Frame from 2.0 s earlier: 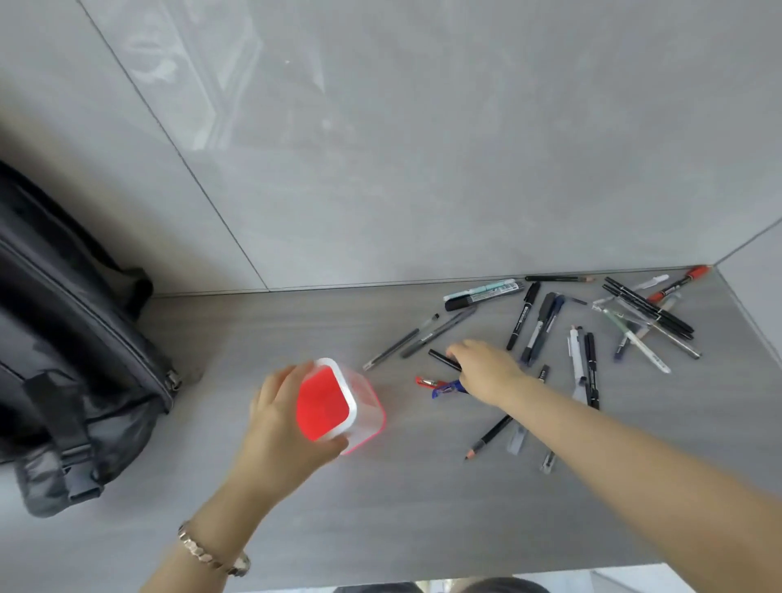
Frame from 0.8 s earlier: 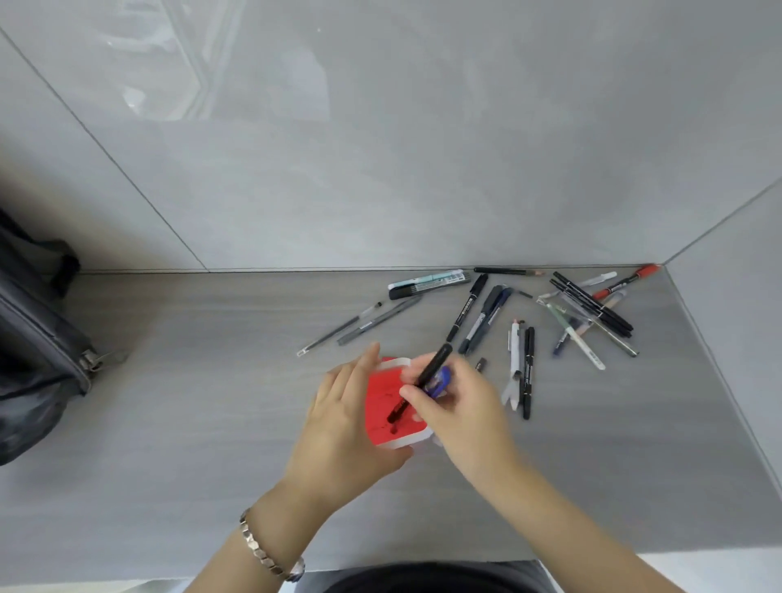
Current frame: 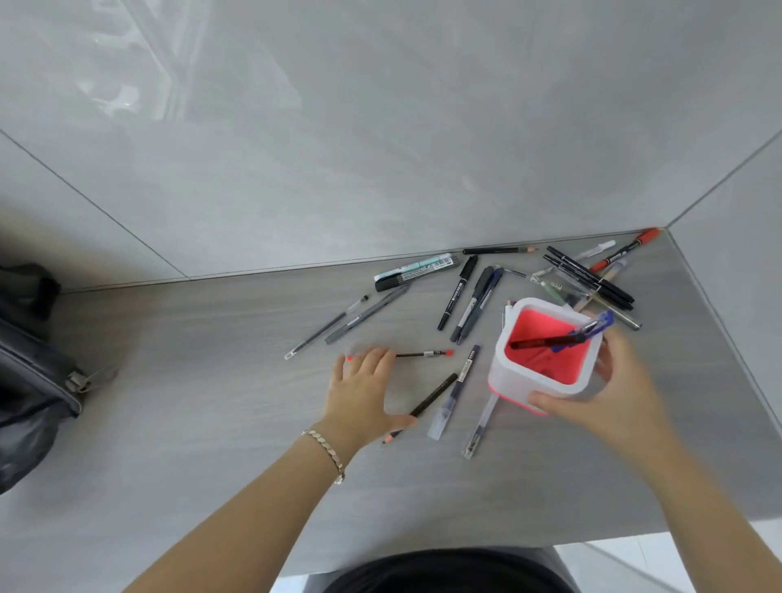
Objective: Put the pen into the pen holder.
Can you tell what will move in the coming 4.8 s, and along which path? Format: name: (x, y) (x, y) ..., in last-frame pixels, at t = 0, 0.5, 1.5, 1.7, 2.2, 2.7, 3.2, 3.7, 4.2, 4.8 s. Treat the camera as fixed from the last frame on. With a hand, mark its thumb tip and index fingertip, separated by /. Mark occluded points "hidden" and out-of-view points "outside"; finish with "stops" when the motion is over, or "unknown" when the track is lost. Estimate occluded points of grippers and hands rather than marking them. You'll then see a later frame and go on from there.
white and red pen holder: (545, 355) (493, 381) (441, 395) (442, 395) (449, 388) (488, 367) (469, 386) (425, 399) (429, 412) (470, 395)
red pen and black pencil bunch: (419, 381) (363, 399) (398, 380) (407, 417) (429, 351) stops
gray pen: (368, 313) (368, 313) (368, 313) (368, 313) (368, 313) (381, 307) (340, 331) (319, 335) (373, 410) (443, 395)
clear pen with black tip: (326, 326) (326, 326) (326, 326) (326, 326) (326, 326) (367, 316) (341, 382) (349, 374) (341, 389) (334, 404)
left hand: (416, 413)/(392, 345) (366, 414)/(356, 420) (393, 350)/(387, 359) (393, 405)/(378, 428) (436, 339)/(435, 320) (364, 329)/(347, 323) (346, 360)/(355, 364) (366, 361)/(373, 350) (408, 416)/(411, 400) (337, 414)/(357, 404)
right hand: (533, 410)/(558, 319) (483, 432)/(504, 355) (430, 450)/(450, 353) (427, 450)/(448, 362) (429, 442)/(453, 342) (467, 412)/(496, 328) (450, 436)/(475, 354) (402, 448)/(425, 357) (405, 465)/(428, 367) (445, 442)/(476, 355)

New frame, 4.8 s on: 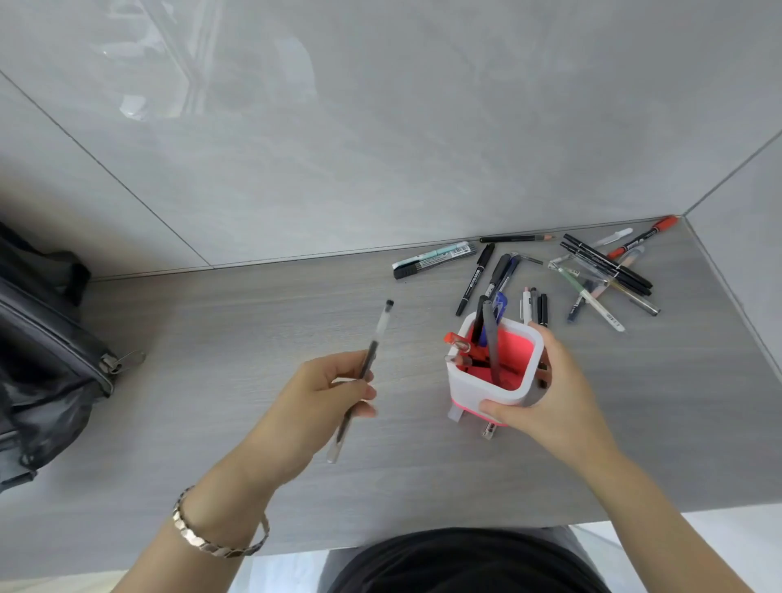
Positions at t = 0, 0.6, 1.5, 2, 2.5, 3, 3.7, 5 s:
white and red pen holder: (495, 369) (473, 371) (532, 308) (419, 336) (419, 337) (419, 337) (419, 337) (417, 344)
clear pen with black tip: (360, 380) (451, 332) (527, 284) (527, 284) hidden hidden hidden hidden
light teal pen: (430, 252) (430, 252) (439, 253) (326, 279) (401, 292) (372, 299) (391, 322) hidden
thick marker with white label: (434, 260) (434, 260) (443, 263) (350, 287) (424, 342) (448, 307) (431, 317) (431, 317)
pair of translucent pens: (473, 422) (473, 422) (473, 422) (473, 422) (473, 422) (473, 422) (473, 422) (489, 354)
left hand: (366, 387)/(386, 377) (453, 327)/(454, 303) (421, 278)/(406, 264) (331, 306)/(335, 328) (402, 323)/(416, 343) (388, 316)/(396, 304) (406, 327)/(409, 293) (440, 377)/(404, 285)
right hand: (472, 414)/(502, 330) (451, 415)/(481, 323) (511, 339)/(547, 271) (409, 378)/(426, 299) (423, 337)/(414, 326) (435, 318)/(443, 265) (454, 374)/(453, 319) (478, 379)/(451, 373)

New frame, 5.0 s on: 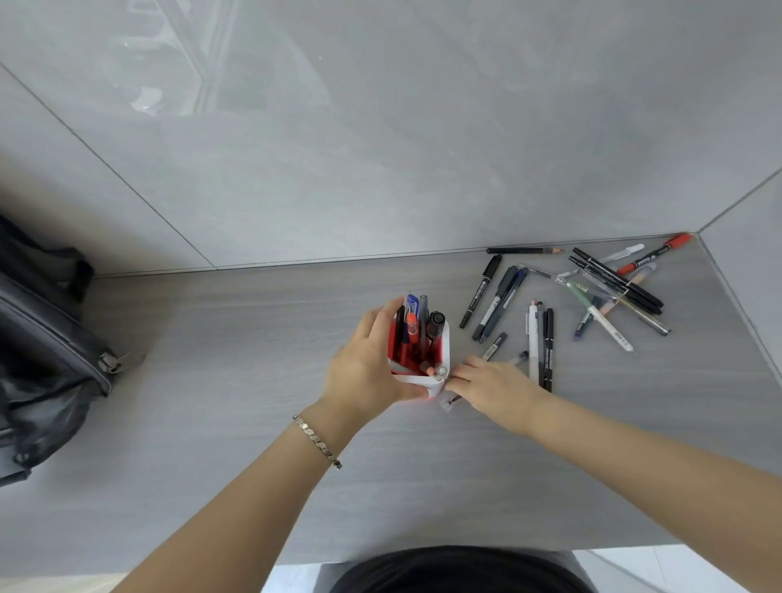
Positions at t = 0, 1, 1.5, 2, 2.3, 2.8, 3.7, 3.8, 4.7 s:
pair of translucent pens: (491, 368) (415, 321) (427, 366) stops
bunch of dark gel pens: (500, 303) (500, 303) (495, 310) (530, 295) (509, 306) (427, 335) stops
white click pen: (533, 342) (533, 342) (533, 342) (533, 342) (533, 342) (533, 342) (517, 347) (504, 349) (504, 349)
left hand: (440, 393)/(407, 297) (403, 326)/(406, 295) (427, 384)/(390, 295) stops
right hand: (479, 394)/(451, 386) (418, 334)/(414, 314) (499, 287)/(522, 269) (519, 279)/(522, 290) (472, 306)/(486, 289) (411, 324)/(413, 295) (527, 344)/(544, 339) (526, 345)/(538, 350) (509, 334)/(503, 316)

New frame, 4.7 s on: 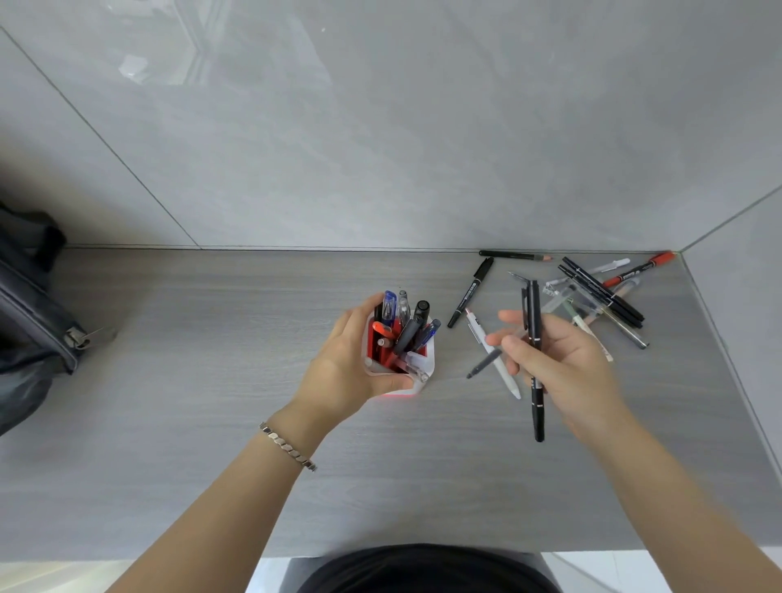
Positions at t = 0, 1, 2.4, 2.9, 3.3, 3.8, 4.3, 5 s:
white and red pen holder: (400, 357) (395, 359) (414, 339) (408, 359) (393, 353) (398, 346) (516, 343) (572, 355)
black marker and gray pen bunch: (534, 357) (410, 330) hidden hidden hidden hidden hidden hidden
white click pen: (491, 352) hidden (502, 358) (461, 317) (427, 358) (424, 346) stops
black twin-tip marker: (470, 292) (470, 292) (515, 328) (476, 304) (428, 342) hidden hidden hidden
green-white pen and silver pen bunch: (602, 324) (602, 324) (602, 324) (602, 324) (602, 324) (602, 324) (597, 318) (663, 310)
left hand: (417, 382)/(386, 292) (414, 385)/(386, 295) (450, 367)/(422, 280) (411, 321)/(418, 306) (414, 402)/(384, 288) (410, 385)/(389, 282) (524, 382)/(498, 278) (585, 364)/(575, 275)
right hand: (502, 337)/(498, 318) (408, 320)/(418, 276) (508, 302)/(520, 263) (495, 277)/(509, 247) (430, 329)/(414, 314) (414, 334)/(409, 304) (588, 341)/(582, 327) (670, 326)/(668, 327)

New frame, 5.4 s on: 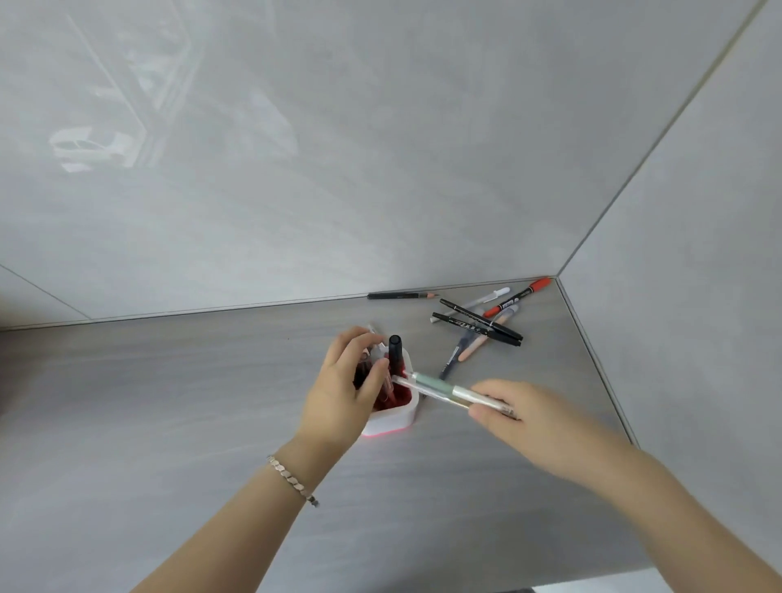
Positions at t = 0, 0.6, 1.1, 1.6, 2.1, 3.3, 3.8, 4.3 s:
white and red pen holder: (387, 399) (385, 392) (369, 381) (339, 373) (332, 366) (332, 376) stops
green-white pen and silver pen bunch: (455, 393) (407, 369) (373, 370) (343, 371) stops
clear gel pen: hidden hidden hidden (387, 346) (384, 298) (388, 386) (386, 346) (355, 340)
black pencil: (402, 295) (402, 295) (402, 295) (402, 295) (387, 293) (378, 393) (361, 366) hidden
left hand: (381, 359)/(385, 339) (392, 380)/(385, 333) (400, 410)/(364, 328) (353, 404)/(323, 327) (348, 401)/(316, 317) (348, 400)/(310, 313) stops
right hand: (468, 404)/(476, 423) (406, 340)/(402, 344) (355, 394)/(378, 328) (397, 366)/(403, 352) (416, 300)/(408, 294) (381, 385)/(382, 364) (371, 351)/(373, 347) (348, 347)/(340, 305)

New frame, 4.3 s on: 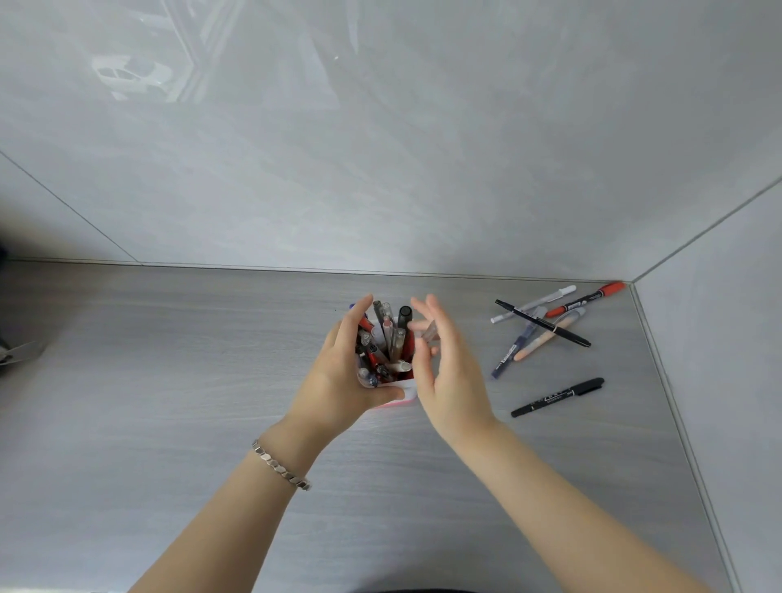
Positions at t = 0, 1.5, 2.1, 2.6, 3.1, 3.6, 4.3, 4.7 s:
white and red pen holder: (390, 364) (450, 376) (443, 377) (451, 373) (449, 369) (450, 370) (456, 383) (456, 385)
clear gel pen: (428, 333) (486, 342) (486, 342) (486, 342) (486, 342) (486, 342) hidden hidden
black twin-tip marker: (557, 396) (626, 398) (481, 360) hidden hidden hidden hidden hidden
black twin-tip marker: (542, 323) (542, 323) (542, 323) (537, 322) (677, 330) (592, 322) (534, 353) (505, 393)
peach pen: (549, 335) (549, 335) (549, 335) (549, 335) (549, 335) (570, 359) (494, 360) (468, 390)
left hand: (404, 392)/(373, 297) (457, 407)/(445, 307) (455, 409)/(443, 305) (458, 406)/(447, 308) (454, 405)/(447, 312) (458, 404)/(441, 304) (462, 350)/(464, 320) (453, 361)/(461, 310)
right hand: (418, 338)/(417, 292) (582, 398)/(597, 393) (462, 357)/(463, 342) (556, 343)/(553, 326) (672, 294)/(662, 308) (567, 333)/(578, 344) (494, 355)/(520, 309) (485, 391)/(480, 348)

